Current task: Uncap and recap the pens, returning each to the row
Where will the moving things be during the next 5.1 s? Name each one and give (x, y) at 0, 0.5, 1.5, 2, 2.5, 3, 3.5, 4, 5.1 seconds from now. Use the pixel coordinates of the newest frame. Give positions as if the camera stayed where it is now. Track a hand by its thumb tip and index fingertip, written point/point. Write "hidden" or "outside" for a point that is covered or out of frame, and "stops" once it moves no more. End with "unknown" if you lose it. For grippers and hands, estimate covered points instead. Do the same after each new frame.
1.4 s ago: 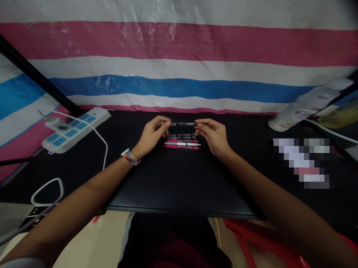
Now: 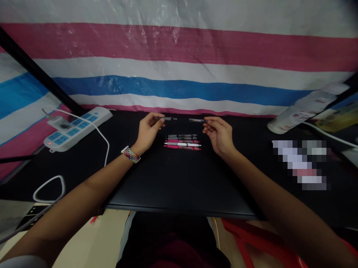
black pen with clear barrel: (184, 119) (183, 126) (183, 126) (184, 126) stops
left hand: (164, 119)/(164, 117) (172, 123)/(168, 130) (172, 124)/(173, 130) (173, 128)/(174, 126) (173, 127)/(173, 123) stops
right hand: (207, 121)/(206, 118) (198, 125)/(196, 123) (197, 126)/(196, 123) (199, 123)/(196, 123) (201, 125)/(196, 121) (203, 123)/(195, 120) (202, 123)/(196, 120) (204, 121)/(196, 119) (206, 121)/(197, 119)

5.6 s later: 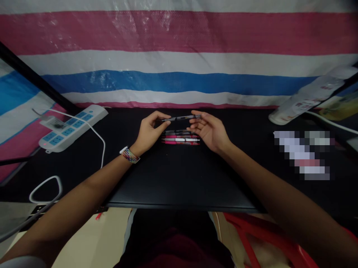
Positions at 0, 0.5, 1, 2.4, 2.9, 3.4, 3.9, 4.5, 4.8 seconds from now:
black pen with clear barrel: (181, 118) (179, 126) (180, 129) hidden (180, 128) stops
pink-red pen with clear barrel: (182, 143) (182, 143) (182, 143) (180, 132) (179, 124) (179, 124) (180, 122) (180, 121) (179, 117)
left hand: (171, 122)/(170, 118) (170, 125)/(172, 123) (169, 128)/(174, 127) (180, 134)/(182, 132) (173, 124)/(173, 123) (171, 120)/(172, 127) (172, 122)/(172, 121) (168, 118)/(166, 127) (166, 118)/(165, 117)
right hand: (199, 113)/(193, 113) (192, 128)/(184, 125) (192, 129)/(185, 127) (183, 134)/(179, 137) (189, 123)/(188, 122) (188, 124)/(188, 121) (191, 123)/(190, 119) (194, 121)/(193, 118) (199, 118)/(198, 115)

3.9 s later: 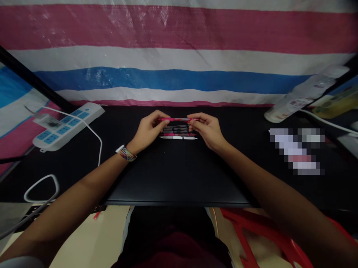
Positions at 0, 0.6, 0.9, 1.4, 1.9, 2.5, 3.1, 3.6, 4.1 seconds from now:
left hand: (170, 120)/(170, 119) (166, 116)/(163, 125) (164, 116)/(162, 115) (164, 116)/(163, 118) (162, 111)/(159, 122) (161, 109)/(160, 121) (163, 111)/(161, 123) (171, 121)/(167, 124) (167, 116)/(168, 115)
right hand: (189, 121)/(188, 117) (192, 119)/(190, 116) (196, 116)/(196, 113) (196, 118)/(194, 115) (201, 115)/(199, 113) (200, 115)/(198, 112) (198, 116)/(197, 113) (188, 122)/(188, 119) (190, 121)/(189, 117)

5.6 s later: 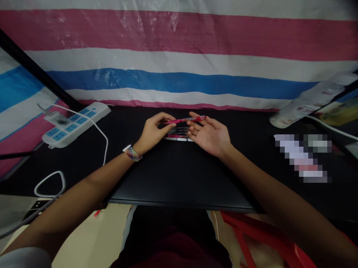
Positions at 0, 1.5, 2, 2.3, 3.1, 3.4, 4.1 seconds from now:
pink-red pen with clear barrel: (185, 120) (185, 119) (187, 120) (186, 120) (183, 120) (182, 123) (181, 126)
left hand: (177, 124)/(175, 121) (176, 123)/(175, 120) (175, 123)/(175, 121) (175, 123)/(175, 121) (173, 122)/(174, 119) (170, 123)/(173, 121) (168, 125)/(173, 125)
right hand: (203, 115)/(190, 115) (204, 114)/(193, 112) (207, 113)/(193, 113) (207, 114)/(196, 113) (198, 118)/(196, 118) (196, 125)/(190, 123) (191, 130)/(185, 128)

